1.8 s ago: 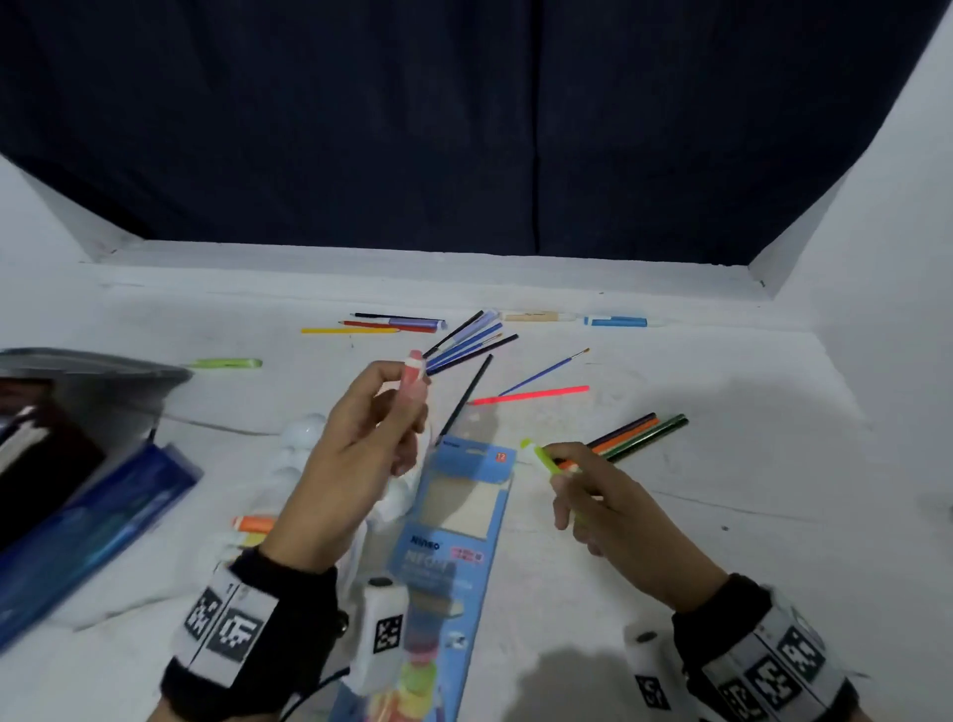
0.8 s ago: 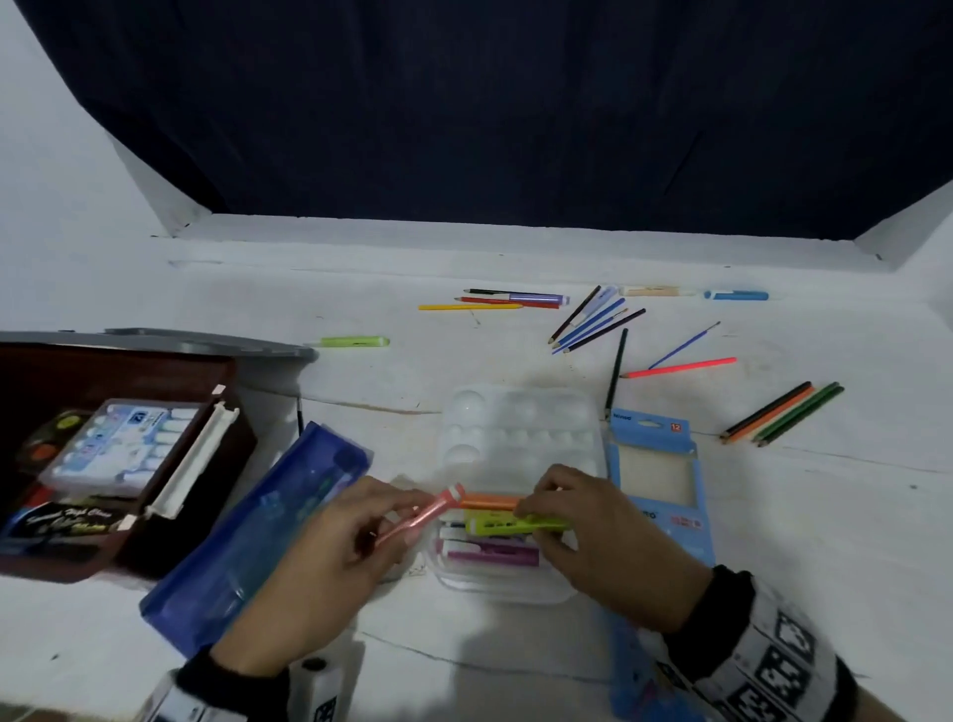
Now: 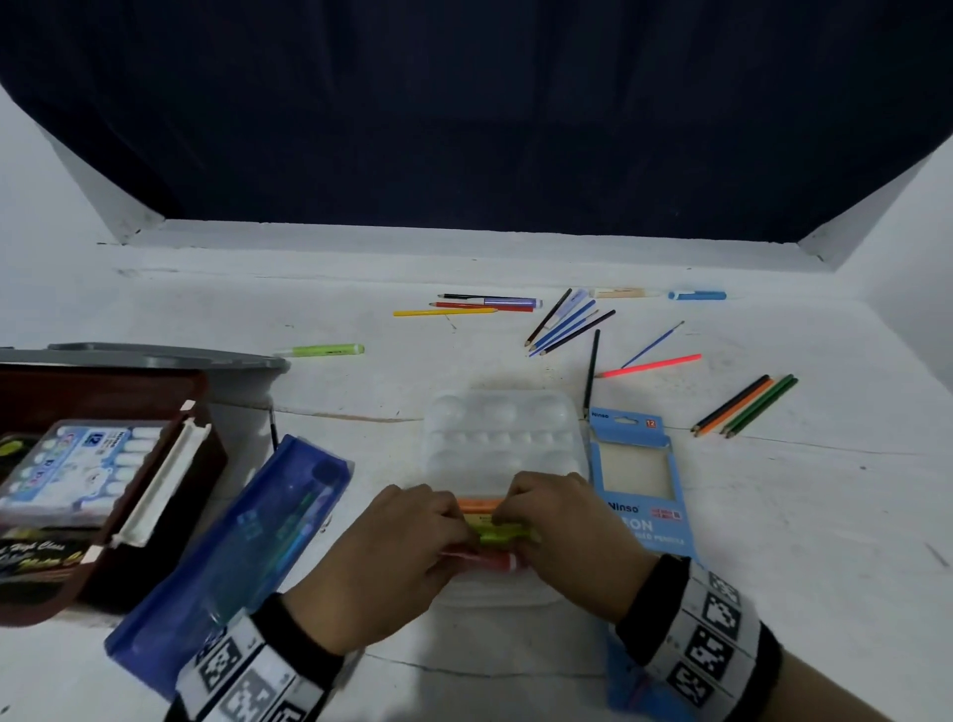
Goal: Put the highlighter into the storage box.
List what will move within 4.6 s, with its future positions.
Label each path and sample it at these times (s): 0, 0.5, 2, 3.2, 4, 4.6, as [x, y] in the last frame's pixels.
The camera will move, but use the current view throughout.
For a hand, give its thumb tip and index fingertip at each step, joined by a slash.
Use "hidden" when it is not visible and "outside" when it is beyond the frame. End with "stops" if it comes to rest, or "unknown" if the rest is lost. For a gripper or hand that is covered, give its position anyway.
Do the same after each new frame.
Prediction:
pink highlighter: [479, 560] [512, 553] [496, 552] stops
neon yellow-green highlighter: [499, 533] [520, 533] [495, 534] stops
light green highlighter: [325, 350] [325, 350] [325, 350] [401, 313] [351, 425] [415, 471]
purple highlighter: [509, 301] [509, 301] [509, 301] [509, 297] [566, 398] [539, 462]
yellow pencil: [444, 313] [444, 313] [444, 313] [456, 315] [443, 388] [443, 388]
left hand: [467, 560]/[481, 555] [510, 557]/[512, 542] [425, 365]/[420, 358] [399, 320]/[399, 312] [353, 397]/[370, 392] [389, 462]/[390, 436]
right hand: [502, 534]/[484, 516] [535, 534]/[524, 515] [561, 382]/[566, 376] [537, 302]/[523, 291] [565, 383]/[565, 390] [545, 462]/[538, 462]

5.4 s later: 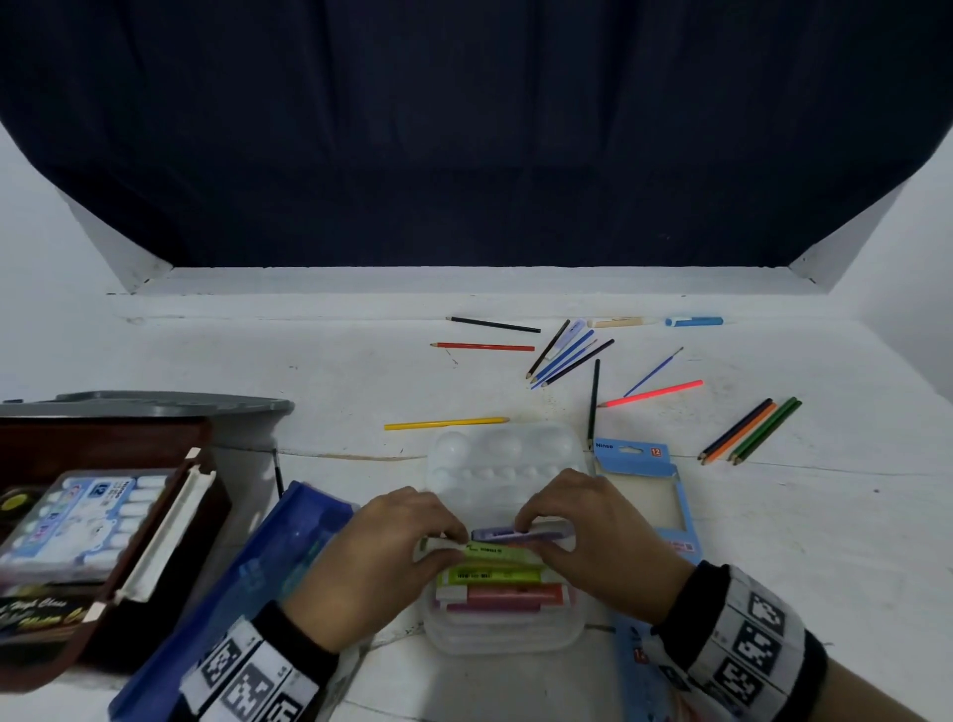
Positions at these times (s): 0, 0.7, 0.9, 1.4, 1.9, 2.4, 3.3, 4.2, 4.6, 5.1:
light green highlighter: [484, 551] [497, 558] stops
pale lavender highlighter: [573, 333] [573, 333] [573, 333] [573, 333] [573, 333] [581, 329] [578, 324] [473, 393] [416, 543] [419, 575]
blue highlighter: [694, 320] [694, 320] [694, 320] [694, 320] [694, 320] [701, 321] [694, 344] [672, 399] [537, 544] [528, 561]
left hand: [467, 555]/[470, 543] [479, 557]/[479, 544] [481, 552]/[481, 538] [579, 477]/[564, 479] [722, 375]/[727, 379] [609, 333]/[594, 331] [583, 329]/[578, 320] [510, 347]/[508, 336] [444, 540]/[409, 517] [407, 597]/[416, 577]
right hand: [526, 542]/[516, 530] [533, 542]/[502, 538] [531, 533]/[505, 524] [644, 479]/[645, 474] [804, 422]/[812, 424] [749, 325]/[736, 317] [735, 326]/[717, 331] [686, 381]/[690, 335] [569, 510]/[601, 510] [561, 565]/[550, 550]

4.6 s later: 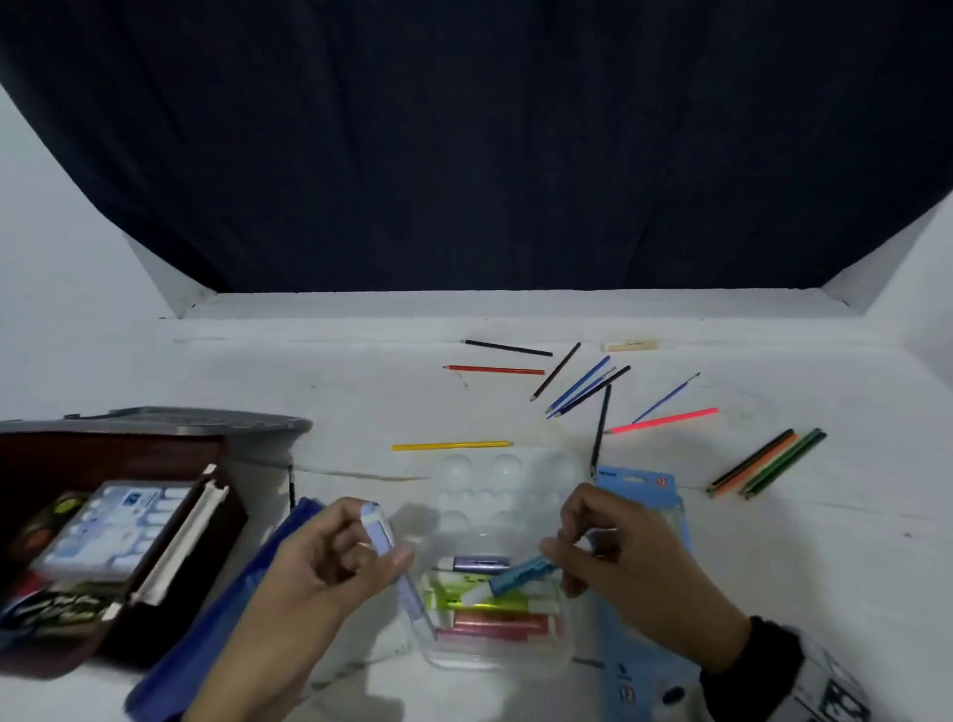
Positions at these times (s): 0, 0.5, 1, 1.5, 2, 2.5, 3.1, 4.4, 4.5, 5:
pale lavender highlighter: [396, 566] [413, 597] [442, 611] [490, 611] [502, 613] [486, 614] stops
blue highlighter: [521, 573] [519, 589] [497, 593] [499, 594] [502, 595] [486, 595] stops
peach highlighter: [631, 345] [631, 345] [631, 345] [631, 345] [631, 345] [631, 345] [618, 349] [560, 478] [544, 509] [525, 602]
left hand: [412, 565]/[388, 541] [389, 618]/[398, 599] [409, 626]/[424, 606] [465, 627]/[469, 618] [475, 621]/[476, 594] [539, 497]/[535, 495] [553, 420]/[545, 424] [412, 481]/[411, 457] [397, 524]/[401, 502] [405, 592]/[413, 536]
right hand: [547, 542]/[578, 543] [543, 596]/[531, 580] [512, 600]/[508, 589] [517, 601]/[512, 598] [532, 580]/[517, 573] [646, 507]/[631, 503] [638, 354]/[627, 338] [563, 451]/[565, 438] [552, 488]/[558, 474] [556, 588]/[550, 584]

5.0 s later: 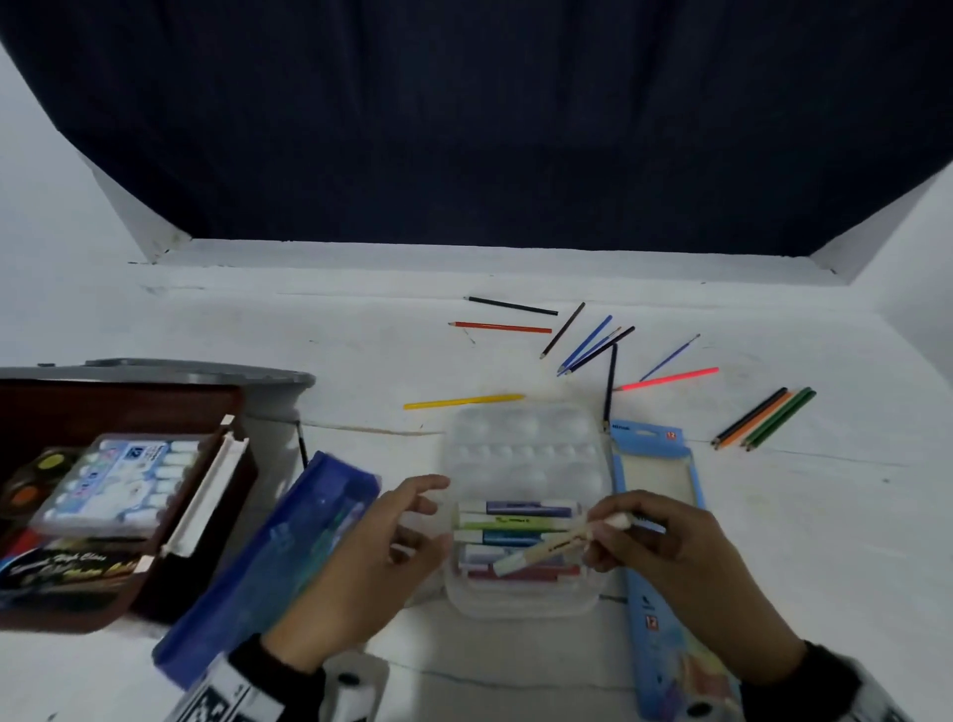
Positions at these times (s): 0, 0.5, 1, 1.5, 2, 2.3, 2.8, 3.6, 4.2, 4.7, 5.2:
light green highlighter: [515, 523] [515, 523] [515, 523] [480, 518] [398, 530] [414, 527] hidden hidden hidden hidden hidden
purple highlighter: [517, 509] [517, 509] [517, 509] [480, 502] [398, 511] [414, 510] hidden hidden hidden hidden hidden
pale lavender highlighter: [499, 554] [499, 554] [499, 554] [486, 550] [410, 562] [423, 562] hidden hidden hidden hidden hidden
blue highlighter: [506, 537] [506, 537] [506, 537] [481, 532] [404, 544] [419, 545] hidden hidden hidden hidden hidden
peach highlighter: [554, 546] [527, 574] [520, 580] [495, 572] [423, 584] [436, 582] hidden hidden hidden hidden hidden
clear plastic container: [521, 549] [521, 551] [518, 551] [483, 538] [403, 549] [419, 546] [418, 552] [498, 550] [494, 550] [499, 552] [492, 546]
white container lid: hidden hidden hidden [556, 585] [525, 537] [538, 421] [514, 537] [500, 537] [501, 536] [500, 537] [485, 537]
left hand: [448, 538]/[454, 485] [452, 546]/[455, 488] [453, 546]/[457, 489] [420, 532]/[436, 494] [332, 577]/[344, 525] [348, 569]/[358, 521] [412, 524]/[433, 495] [436, 517]/[435, 501] [437, 552]/[442, 499] [438, 556]/[435, 502] [431, 542]/[431, 489]
right hand: [601, 529]/[593, 526] [551, 582]/[546, 568] [547, 582]/[550, 561] [594, 532]/[586, 516] [552, 515]/[558, 491] [596, 425]/[600, 419] [568, 508]/[561, 495] [547, 510]/[556, 491] [544, 575]/[544, 469] [534, 580]/[543, 479] [483, 558]/[502, 446]

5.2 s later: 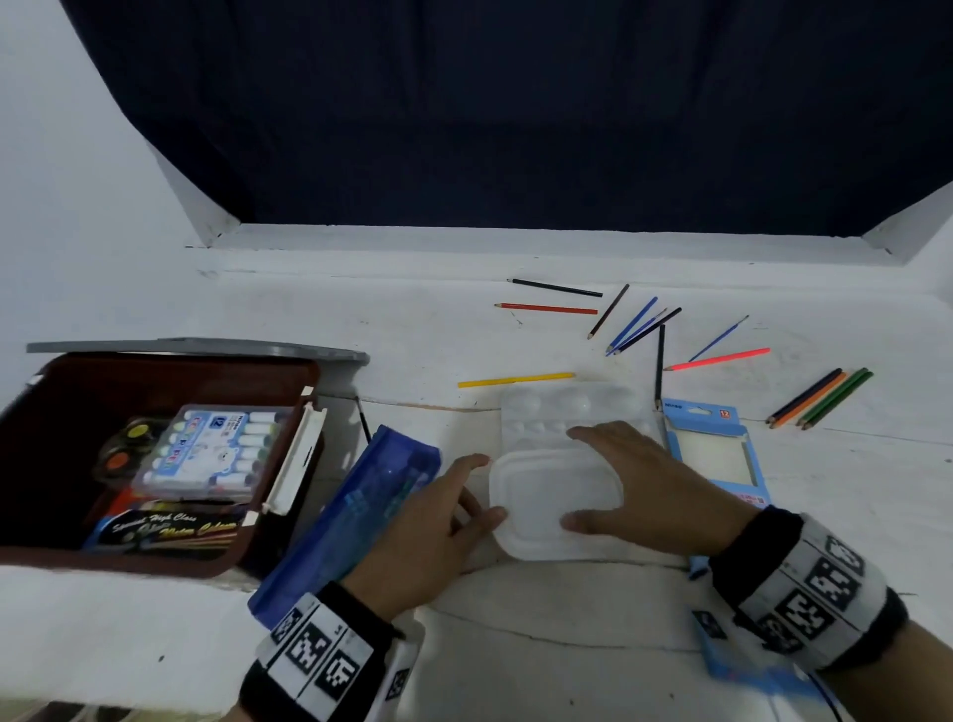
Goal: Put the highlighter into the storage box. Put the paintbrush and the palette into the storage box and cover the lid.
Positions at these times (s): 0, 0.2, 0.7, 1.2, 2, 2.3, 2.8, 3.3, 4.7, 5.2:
clear plastic container: [554, 515] [546, 515] [540, 509] [415, 447] [163, 443] [112, 444] [83, 492] [196, 479] [217, 479] [217, 479]
white container lid: [557, 503] [549, 505] [542, 498] [419, 437] [160, 435] [110, 436] [84, 482] [193, 470] [217, 470] [217, 470]
clear case of markers: [214, 451] [214, 451] [214, 451] [214, 451] [188, 449] [112, 456] [105, 443] [82, 449] [120, 447] [120, 447]
blue mesh pencil pouch: [347, 521] [347, 521] [347, 521] [347, 521] [347, 521] [347, 521] [347, 521] [347, 521] [339, 539] [409, 554]
left hand: [503, 508]/[499, 459] [462, 507]/[469, 484] [312, 521]/[335, 499] [192, 490]/[217, 458] [135, 498]/[197, 451] [20, 492]/[111, 467] [51, 477]/[106, 457] outside/[105, 468] [210, 507]/[236, 486] [306, 521]/[323, 495]
right hand: [557, 522]/[567, 419] [540, 574]/[537, 441] [539, 573]/[530, 442] [421, 532]/[412, 365] [102, 533]/[223, 359] [46, 534]/[168, 391] [125, 545]/[79, 426] [245, 501]/[158, 476] [382, 509]/[392, 464] [480, 539]/[460, 443]

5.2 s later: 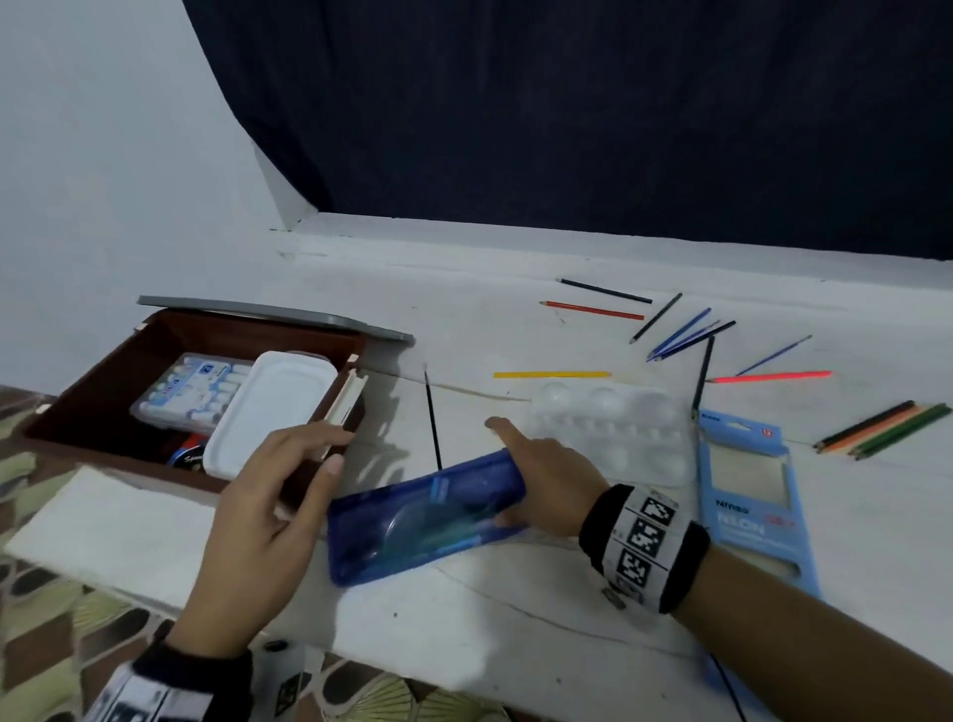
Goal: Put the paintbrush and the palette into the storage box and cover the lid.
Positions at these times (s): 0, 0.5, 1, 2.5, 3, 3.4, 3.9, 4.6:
blue mesh pencil pouch: [427, 517] [522, 512] [569, 467] [576, 479] [576, 506] [577, 500] [573, 493] [553, 455]
left hand: [336, 461]/[353, 442] [469, 509]/[481, 477] [593, 399]/[617, 386] [480, 463]/[471, 489] [520, 507]/[546, 498] [505, 515]/[540, 461] [529, 515]/[545, 453] [513, 452]/[514, 429]
right hand: [495, 515]/[487, 424] [592, 486]/[597, 465] [624, 412]/[626, 385] [645, 504]/[630, 492] [623, 540]/[619, 452] [639, 543]/[614, 463] [624, 507]/[608, 470] [552, 420]/[548, 414]

